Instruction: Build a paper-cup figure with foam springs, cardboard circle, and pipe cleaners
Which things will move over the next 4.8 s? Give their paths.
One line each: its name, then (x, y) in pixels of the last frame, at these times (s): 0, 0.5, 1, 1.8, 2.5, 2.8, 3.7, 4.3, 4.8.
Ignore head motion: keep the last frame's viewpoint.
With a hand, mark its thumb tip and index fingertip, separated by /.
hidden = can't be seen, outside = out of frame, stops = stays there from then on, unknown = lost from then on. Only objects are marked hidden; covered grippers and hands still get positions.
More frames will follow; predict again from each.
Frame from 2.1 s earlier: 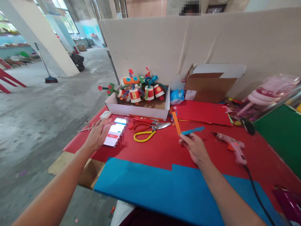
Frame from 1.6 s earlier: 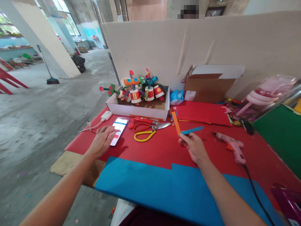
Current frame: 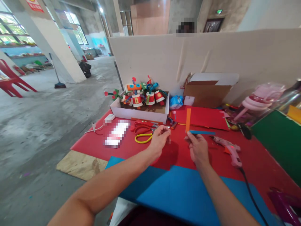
joined orange and blue foam strips: (190, 130) (182, 132) (180, 133) (180, 134) (178, 134) stops
left hand: (171, 131)/(169, 132) (170, 133)/(170, 135) (173, 134)/(172, 136) (180, 138)/(175, 138) (178, 135)/(174, 139) (179, 137)/(174, 140) (179, 136)/(175, 139) (178, 137)/(173, 139) (176, 135)/(172, 139)
right hand: (186, 132)/(189, 133) (180, 134)/(181, 136) (178, 135)/(179, 136) (177, 136)/(178, 136) (176, 137)/(177, 136) (176, 137)/(178, 138) (177, 136)/(177, 137) (181, 133)/(181, 138) (199, 131)/(197, 134)

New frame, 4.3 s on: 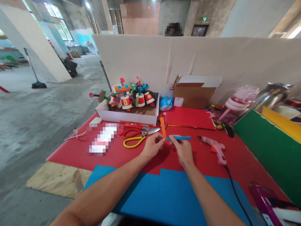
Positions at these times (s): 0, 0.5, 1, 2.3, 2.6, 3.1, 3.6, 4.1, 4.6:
right hand: (170, 135)/(170, 140) (187, 132)/(185, 135) (167, 140)/(167, 139) stops

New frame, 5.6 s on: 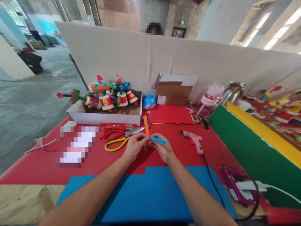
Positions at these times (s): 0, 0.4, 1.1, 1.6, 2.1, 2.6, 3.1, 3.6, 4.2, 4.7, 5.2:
left hand: (152, 137)/(148, 139) (152, 139)/(148, 140) (152, 138)/(149, 136) (151, 137)/(146, 139) (152, 137)/(147, 140) (151, 137)/(148, 140) (146, 132)/(144, 137) (152, 136)/(149, 137) stops

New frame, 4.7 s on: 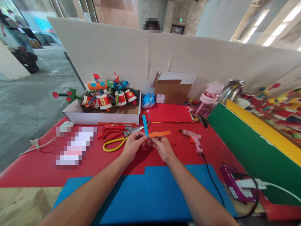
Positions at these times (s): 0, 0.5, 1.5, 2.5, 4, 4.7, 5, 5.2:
joined orange and blue foam strips: (149, 134) (149, 136) (150, 134) (147, 134) (157, 130) (157, 129) (155, 130) (153, 130)
yellow-handled scissors: (122, 139) (122, 139) (122, 139) (122, 139) (130, 137) (128, 139) stops
left hand: (149, 136)/(146, 138) (150, 137)/(147, 140) (153, 139)/(150, 136) (150, 137)/(147, 138) (124, 133)/(122, 124) (157, 131)/(157, 131) (156, 132)/(155, 134) (155, 132)/(153, 135)
right hand: (150, 137)/(150, 136) (148, 137)/(150, 137) (152, 133)/(152, 134) (148, 136)/(149, 135) (156, 131)/(157, 132) (156, 131)/(156, 131) (155, 132)/(155, 133) (154, 133)/(155, 131)

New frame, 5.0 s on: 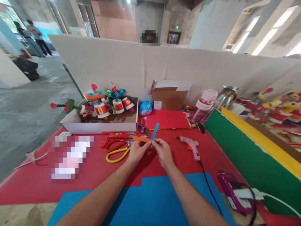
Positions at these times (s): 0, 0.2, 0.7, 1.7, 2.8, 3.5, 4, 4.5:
smartphone: (72, 158) (72, 158) (72, 158) (72, 158) (72, 158) (78, 157) (78, 152) (76, 154)
left hand: (152, 141)/(151, 143) (151, 141)/(149, 144) (152, 142)/(150, 144) (152, 142)/(150, 144) (148, 140)/(145, 144) (88, 141)/(86, 134) (82, 160)/(72, 149) (97, 152)/(91, 142)

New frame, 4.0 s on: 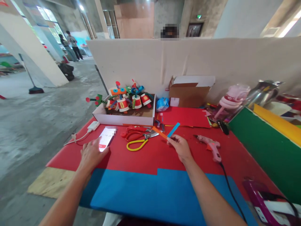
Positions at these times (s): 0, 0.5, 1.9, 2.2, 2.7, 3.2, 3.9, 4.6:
left hand: (108, 145)/(101, 136) (120, 140)/(115, 132) (170, 135)/(167, 136) (171, 135)/(168, 137) stops

